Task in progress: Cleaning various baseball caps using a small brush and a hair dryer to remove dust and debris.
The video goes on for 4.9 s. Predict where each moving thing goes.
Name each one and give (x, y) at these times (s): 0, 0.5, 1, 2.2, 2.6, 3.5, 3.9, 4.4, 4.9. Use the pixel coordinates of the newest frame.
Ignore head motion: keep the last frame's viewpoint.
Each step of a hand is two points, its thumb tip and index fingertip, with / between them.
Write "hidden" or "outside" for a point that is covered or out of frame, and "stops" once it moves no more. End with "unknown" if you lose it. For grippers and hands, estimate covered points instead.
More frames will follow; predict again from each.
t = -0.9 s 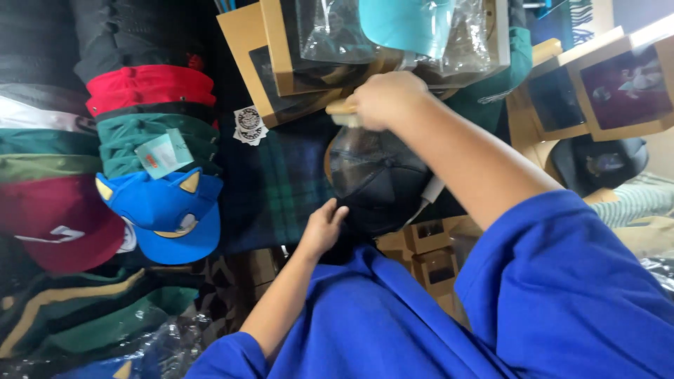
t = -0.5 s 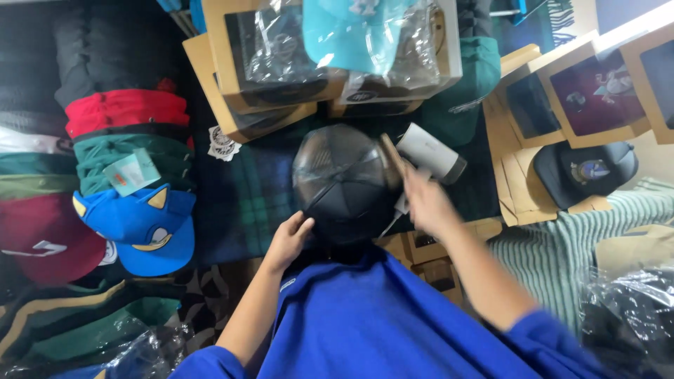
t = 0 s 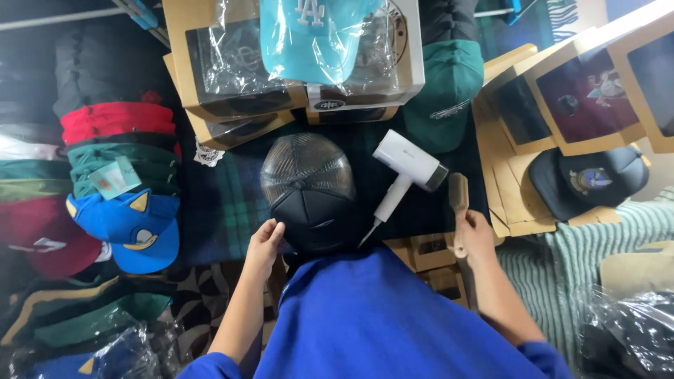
black mesh cap with white round logo: (310, 193) (312, 199) (308, 190) (304, 221) (347, 238) (440, 121) (449, 98) stops
black mesh cap with blue and gold emblem: (588, 181) (588, 181) (588, 181) (588, 181) (588, 181) (588, 181) (588, 181) (588, 181) (551, 264)
left hand: (284, 226)/(287, 226) (263, 210)/(255, 196) (266, 209)/(254, 178) (271, 212)/(273, 211) (298, 216)/(305, 209) (414, 172)/(409, 156) (412, 171)/(413, 151) (436, 154)/(436, 123) (457, 160)/(460, 145)
right hand: (458, 215)/(460, 215) (400, 192)/(395, 178) (361, 191)/(360, 155) (366, 183)/(364, 183) (424, 210)/(411, 205) (455, 156)/(467, 140) (452, 148)/(466, 140) (548, 208)/(535, 210) (502, 234)/(495, 230)

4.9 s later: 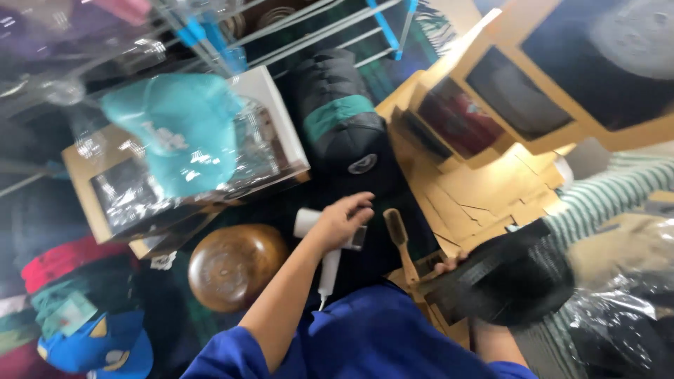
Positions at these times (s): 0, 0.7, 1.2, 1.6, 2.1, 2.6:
small wooden brush: (401, 243) (401, 243) (401, 243) (401, 243) (411, 233) (272, 284)
black mesh cap with blue and gold emblem: (505, 279) (200, 302) (216, 281) (216, 283) (230, 277) (220, 286)
left hand: (370, 212)/(372, 194) (171, 283)/(175, 263) (217, 223)/(236, 221) (201, 234)/(218, 230) (233, 311)/(228, 285) (252, 315)/(214, 292)
right hand: (463, 253)/(455, 251) (289, 266)/(289, 258) (282, 309)/(306, 308) (308, 305)/(321, 299) (405, 267)/(413, 244) (300, 280)/(284, 267)

